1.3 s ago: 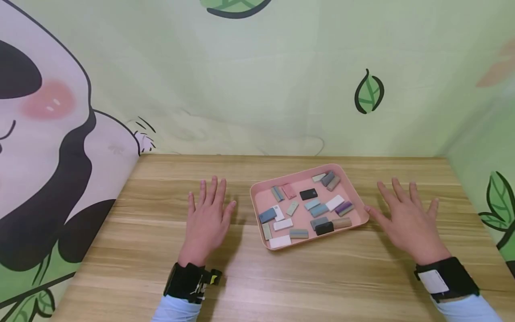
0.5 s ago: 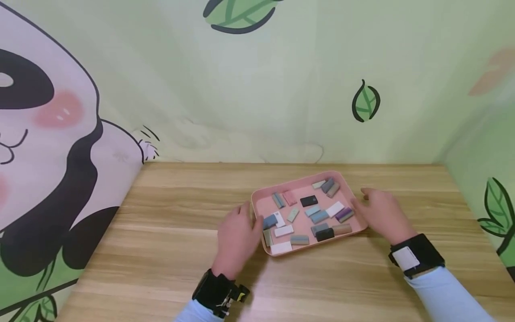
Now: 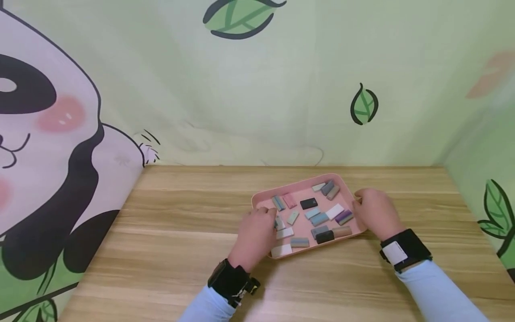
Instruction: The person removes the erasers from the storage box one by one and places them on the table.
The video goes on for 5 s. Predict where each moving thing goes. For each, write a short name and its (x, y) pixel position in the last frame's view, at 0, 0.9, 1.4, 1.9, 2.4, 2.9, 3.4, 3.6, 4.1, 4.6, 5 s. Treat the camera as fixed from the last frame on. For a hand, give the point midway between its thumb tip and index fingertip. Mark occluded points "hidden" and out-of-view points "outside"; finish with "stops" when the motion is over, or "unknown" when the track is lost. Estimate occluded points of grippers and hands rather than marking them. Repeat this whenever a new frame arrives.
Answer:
left hand: (271, 217) (271, 210) (241, 188) (240, 187) (243, 194) (242, 192) (251, 182) (268, 175) (296, 194) (297, 204) (296, 205)
right hand: (344, 195) (348, 205) (351, 207) stops

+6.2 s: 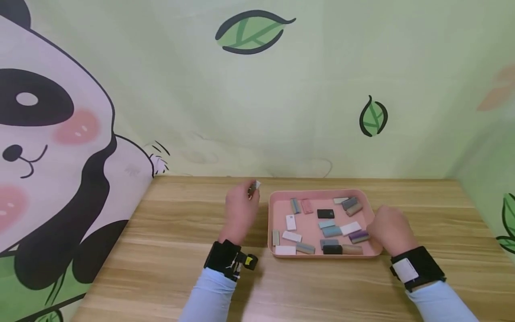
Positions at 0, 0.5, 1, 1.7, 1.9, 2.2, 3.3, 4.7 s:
small pale green eraser: (255, 187) (235, 197) (235, 204) (237, 203) hidden hidden (237, 207) (237, 207)
narrow white eraser: (292, 236) (292, 236) (292, 236) (292, 236) (292, 236) (292, 236) hidden (288, 207)
left hand: (255, 185) (235, 194) (236, 200) (236, 197) (245, 188) (268, 190) (294, 233) (283, 204)

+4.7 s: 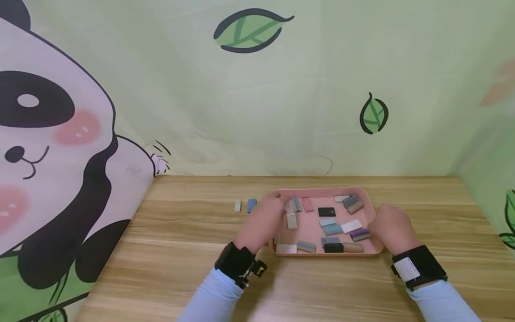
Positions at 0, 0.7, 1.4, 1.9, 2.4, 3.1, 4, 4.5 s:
narrow white eraser: (289, 206) (230, 176) (221, 191) (227, 199) (225, 202) hidden (224, 206) (224, 206)
left hand: (283, 203) (231, 175) (223, 191) (228, 199) (225, 201) (231, 183) (286, 198) (292, 214)

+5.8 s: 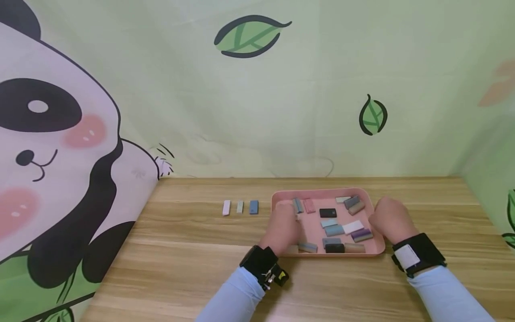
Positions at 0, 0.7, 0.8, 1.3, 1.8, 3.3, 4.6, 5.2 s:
wide white eraser with a small mark: hidden (249, 185) (242, 184) (215, 189) (214, 200) (214, 207) stops
left hand: (292, 216) (248, 184) (241, 181) (218, 188) (216, 202) (244, 182) (308, 228) (307, 239)

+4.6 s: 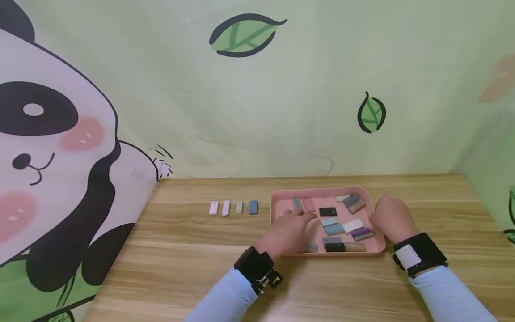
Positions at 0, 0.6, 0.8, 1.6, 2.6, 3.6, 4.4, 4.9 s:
gray-teal eraser: (311, 248) (311, 247) (311, 246) (288, 207) (197, 186) (201, 204) (201, 207) (202, 209)
left hand: (308, 228) (306, 239) (306, 240) (286, 205) (202, 182) (204, 199) (207, 182) (255, 172)

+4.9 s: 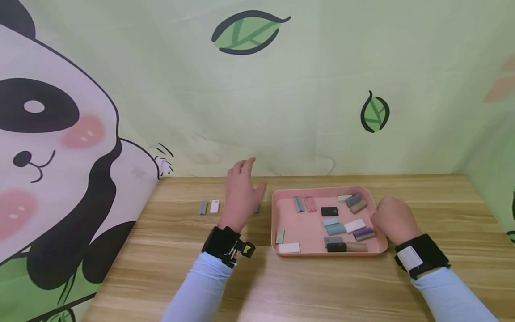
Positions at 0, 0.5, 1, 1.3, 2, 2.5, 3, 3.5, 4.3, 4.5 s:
light blue eraser: (331, 221) (331, 221) (331, 221) (330, 222) (329, 224) (307, 212) (285, 200) (251, 203) (254, 216) (254, 216)
left hand: (257, 171) (309, 193) (327, 215) (328, 221) (320, 228) (315, 227) (283, 198) (249, 198) (250, 218) (250, 218)

